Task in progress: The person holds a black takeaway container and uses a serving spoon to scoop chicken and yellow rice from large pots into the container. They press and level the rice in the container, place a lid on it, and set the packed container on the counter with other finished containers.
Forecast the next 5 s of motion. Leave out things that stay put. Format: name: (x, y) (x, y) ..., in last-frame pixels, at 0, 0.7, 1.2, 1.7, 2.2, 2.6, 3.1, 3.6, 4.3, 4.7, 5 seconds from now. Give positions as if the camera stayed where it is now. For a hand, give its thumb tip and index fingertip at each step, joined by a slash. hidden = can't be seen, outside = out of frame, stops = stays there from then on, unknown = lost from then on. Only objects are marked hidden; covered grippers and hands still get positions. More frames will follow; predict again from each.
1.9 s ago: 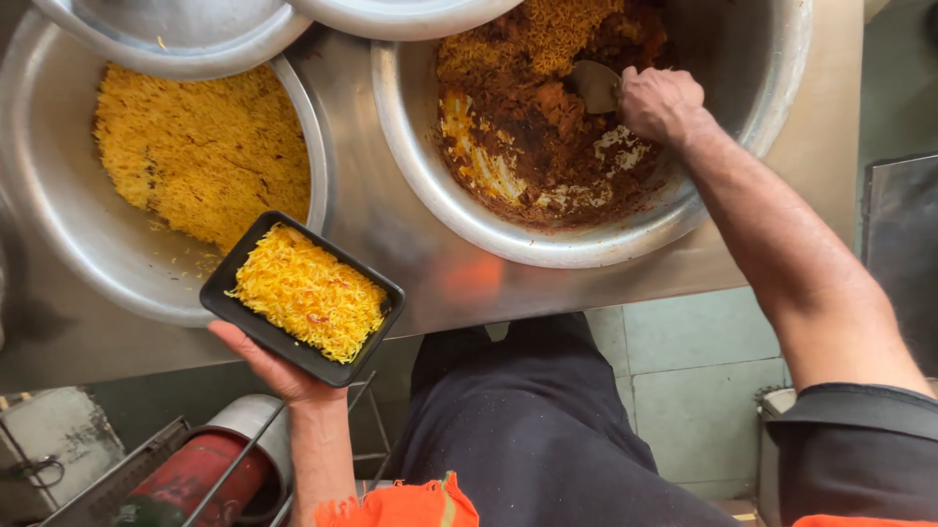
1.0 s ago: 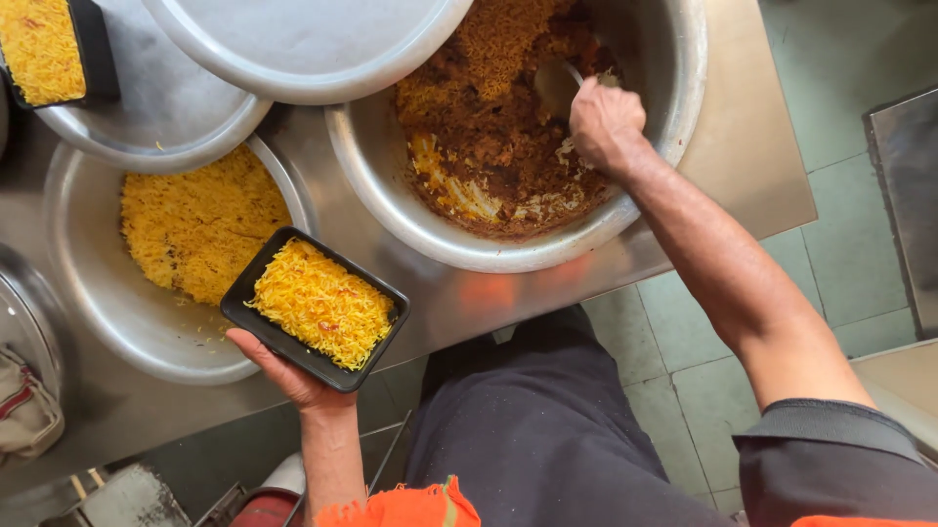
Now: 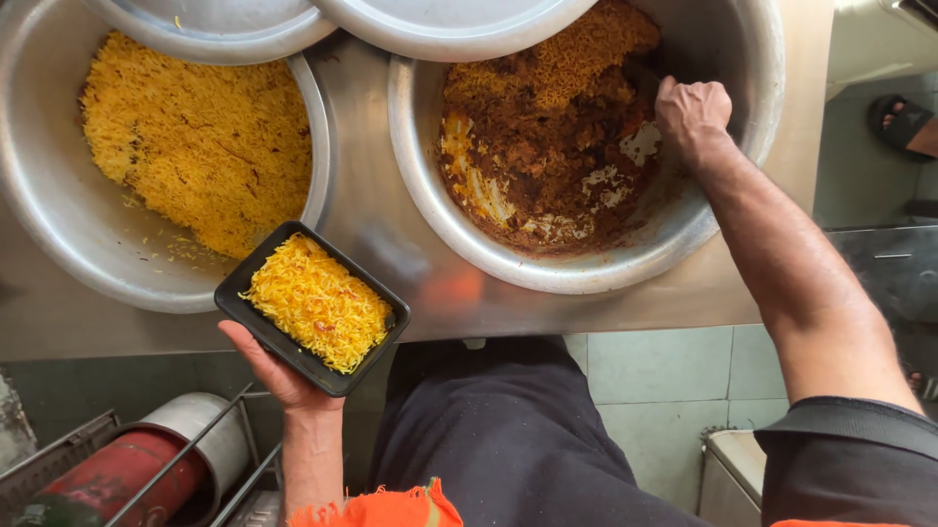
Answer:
black takeaway container of rice: (312, 307) (315, 307) (317, 309) (332, 310) (342, 309) (340, 316) (396, 257) (409, 284) (385, 317) (390, 318) (387, 311)
metal serving spoon: (645, 78) (629, 101) (608, 101) (597, 133) (583, 152) (580, 153) (557, 178) (585, 172) (568, 84) (556, 80) (537, 68)
left hand: (224, 327)/(274, 264) (223, 330)/(274, 269) (226, 331)/(278, 272) (242, 328)/(298, 273) (253, 324)/(310, 271) (248, 329)/(308, 274) (311, 257)/(380, 215) (327, 272)/(398, 236) (312, 318)/(357, 275) (320, 315)/(368, 272) (316, 316)/(358, 271)
right hand: (678, 99)/(688, 98) (664, 116)/(671, 124) (647, 108)/(650, 109) (627, 134)/(635, 150) (602, 158)/(605, 157) (599, 159)/(617, 154) (597, 179)/(616, 164) (638, 190)/(662, 167) (581, 109)/(591, 110) (579, 113)/(589, 102) (569, 97)/(567, 98)

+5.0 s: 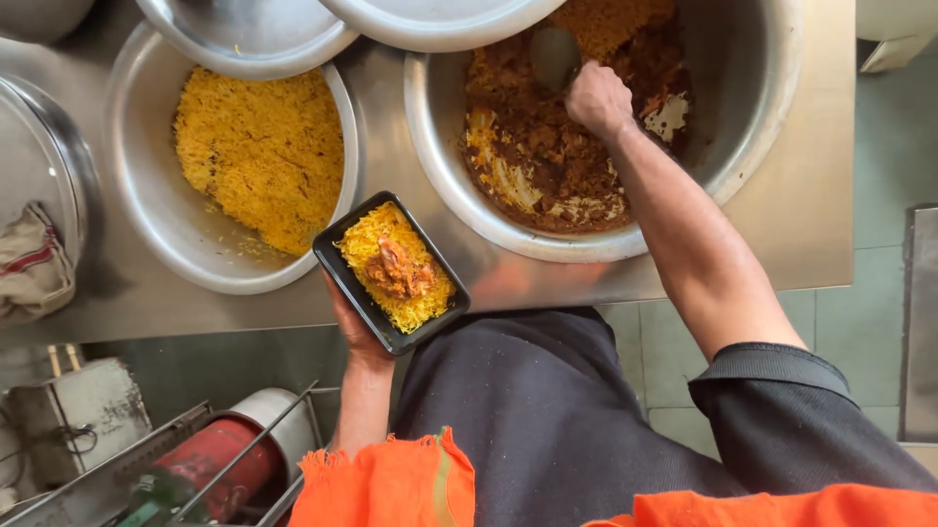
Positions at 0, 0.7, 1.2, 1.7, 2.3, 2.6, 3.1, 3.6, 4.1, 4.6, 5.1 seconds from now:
black takeaway container of rice: (390, 272) (369, 292) (366, 290) (358, 299) (359, 305) (349, 307) (384, 227) (388, 212) (347, 270) (347, 264) (341, 271)
metal serving spoon: (555, 59) (629, 91) (559, 117) (540, 108) (530, 126) (520, 164) (559, 123) (576, 112) (587, 150) (587, 152) (543, 170)
left hand: (323, 269)/(366, 234) (301, 297)/(336, 257) (299, 292)/(339, 254) (294, 303)/(329, 263) (294, 314)/(328, 274) (283, 318)/(317, 274) (313, 236)/(360, 188) (320, 211)/(371, 172) (275, 283)/(319, 236) (275, 278)/(317, 231) (270, 288)/(313, 239)
right hand: (586, 85)/(587, 87) (662, 109)/(672, 112) (591, 115)/(603, 124) (573, 95)/(577, 84) (570, 130)/(580, 134) (547, 169)/(556, 173) (627, 161)/(649, 131) (627, 160)/(653, 148) (627, 162)/(631, 160) (635, 159)/(638, 163) (583, 173)/(584, 169)

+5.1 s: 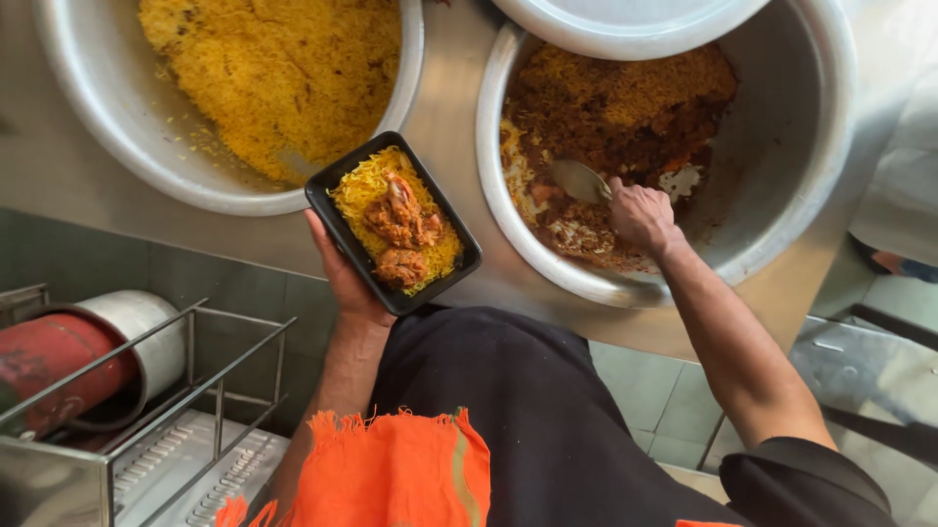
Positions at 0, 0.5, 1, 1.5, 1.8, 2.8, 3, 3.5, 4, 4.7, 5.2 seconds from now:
black takeaway container of rice: (393, 222) (381, 220) (520, 208) (513, 211) (433, 239) (448, 246) (440, 249) (437, 251) (431, 250) (418, 257) (405, 255)
metal serving spoon: (582, 181) (567, 190) (601, 201) (627, 177) (599, 154) (692, 189) (757, 172) (674, 192) (652, 182) (595, 184) (568, 131)
left hand: (305, 215)/(371, 175) (293, 212)/(358, 171) (443, 169)/(526, 168) (433, 172)/(528, 170) (346, 220)/(427, 196) (363, 222)/(424, 195) (354, 230)/(410, 202) (350, 238)/(405, 204) (336, 240)/(402, 203) (322, 252)/(397, 210) (306, 262)/(370, 215)
right hand: (620, 200)/(620, 196) (605, 212)/(607, 219) (666, 246)/(687, 244) (681, 229)/(694, 224) (628, 179)/(634, 178) (699, 229)/(701, 230) (741, 214)/(755, 207) (675, 231)/(679, 226) (671, 211)/(671, 203) (620, 223)/(616, 202) (607, 150)/(605, 129)

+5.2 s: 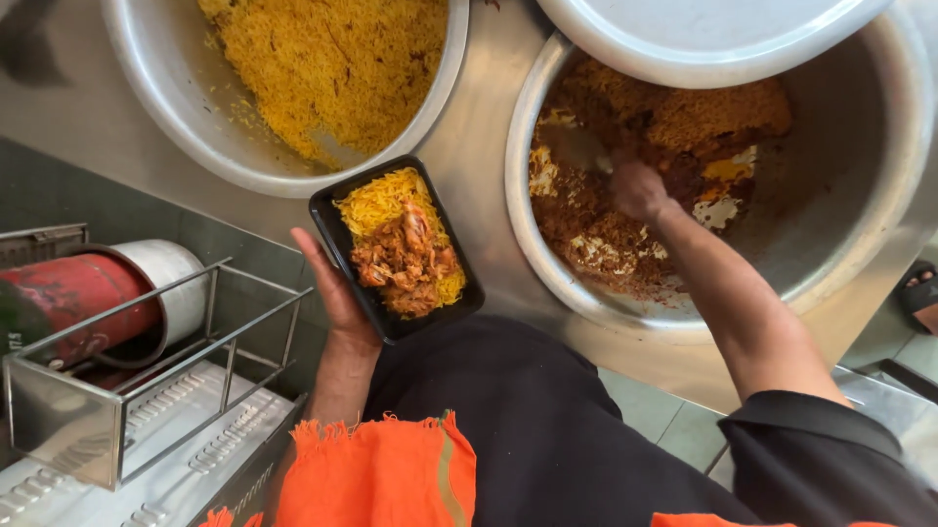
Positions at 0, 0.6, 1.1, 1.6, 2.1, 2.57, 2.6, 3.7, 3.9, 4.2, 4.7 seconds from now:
black takeaway container of rice: (396, 249) (395, 220) (589, 182) (627, 220) (624, 197) (554, 143) (545, 145) outside outside outside outside
metal serving spoon: (582, 149) (628, 261) (817, 268) (763, 247) (677, 222) (760, 195) (750, 181) (293, 70) (320, 85) (303, 125) (258, 67)
left hand: (293, 240)/(366, 202) (288, 210)/(371, 168) (508, 135)/(608, 143) (561, 161)/(653, 178) (576, 144)/(631, 183) (471, 106)/(571, 92) (459, 107)/(563, 92) outside outside outside outside
right hand: (617, 174)/(619, 153) (662, 275)/(653, 268) (800, 375)/(824, 299) (728, 353)/(809, 316) (698, 313)/(727, 256) (735, 275)/(781, 227) (726, 259)/(774, 211) (319, 86)/(317, 60) (347, 90)/(357, 87) (305, 115)/(306, 122) (277, 74)/(288, 71)

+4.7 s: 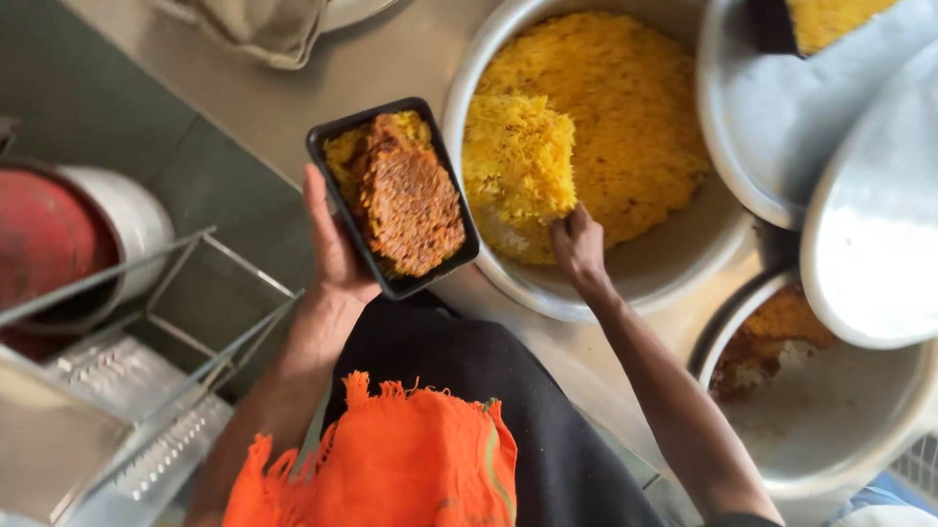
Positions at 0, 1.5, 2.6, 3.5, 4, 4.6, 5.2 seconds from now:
black takeaway container of rice: (393, 196) (595, 136) (590, 174) (580, 155) (584, 153) (578, 143) (573, 154)
metal serving spoon: (535, 198) (629, 207) (630, 154) (603, 189) (644, 203) (591, 160) (560, 238)
left hand: (304, 171)/(400, 150) (570, 68)/(636, 101) (551, 84)/(627, 144) (548, 73)/(620, 117) (557, 86)/(617, 108) (550, 90)/(607, 102) (526, 80)/(603, 135)
right hand: (557, 216)/(561, 213) (615, 271)/(609, 286) (653, 219)/(645, 235) (603, 255)/(600, 271) (635, 253)/(631, 267) (580, 218)/(571, 236) (579, 291)/(577, 306)

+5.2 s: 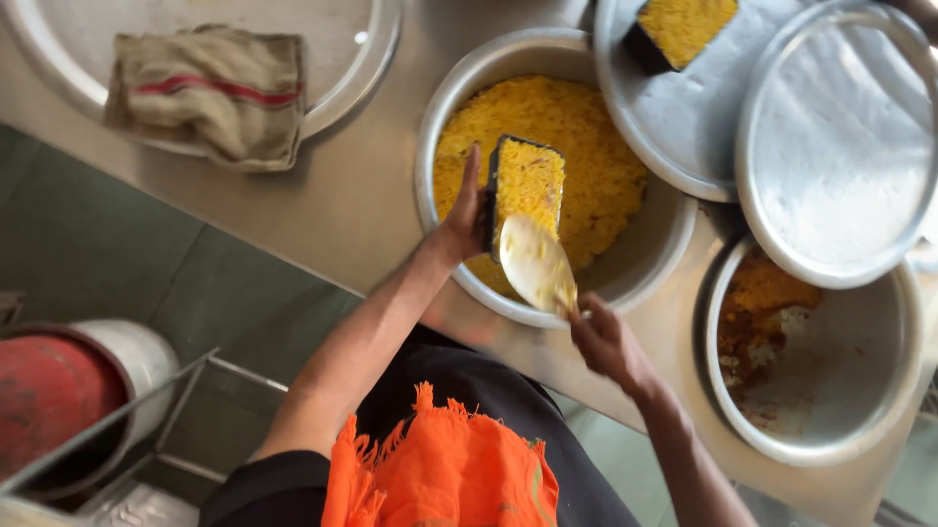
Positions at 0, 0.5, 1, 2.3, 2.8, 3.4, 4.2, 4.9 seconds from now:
black takeaway container of rice: (525, 195) (526, 208) (525, 192) (497, 179) (518, 197) (540, 215) (524, 248) (482, 280)
metal serving spoon: (538, 266) (595, 232) (591, 233) (650, 193) outside outside hidden hidden
large round aluminium pot lid: (841, 143) (841, 143) (841, 143) (841, 143) (841, 143) (841, 143) (841, 143) (778, 333)
left hand: (468, 148)/(543, 173) (483, 160)/(544, 175) (460, 160)/(529, 156) (441, 141)/(497, 138) unknown
right hand: (569, 306)/(571, 320) (609, 284)/(607, 301) (585, 275)/(581, 284) (661, 264)/(667, 262) outside (583, 267)/(563, 243) (672, 267)/(672, 233) (726, 402)/(770, 389)

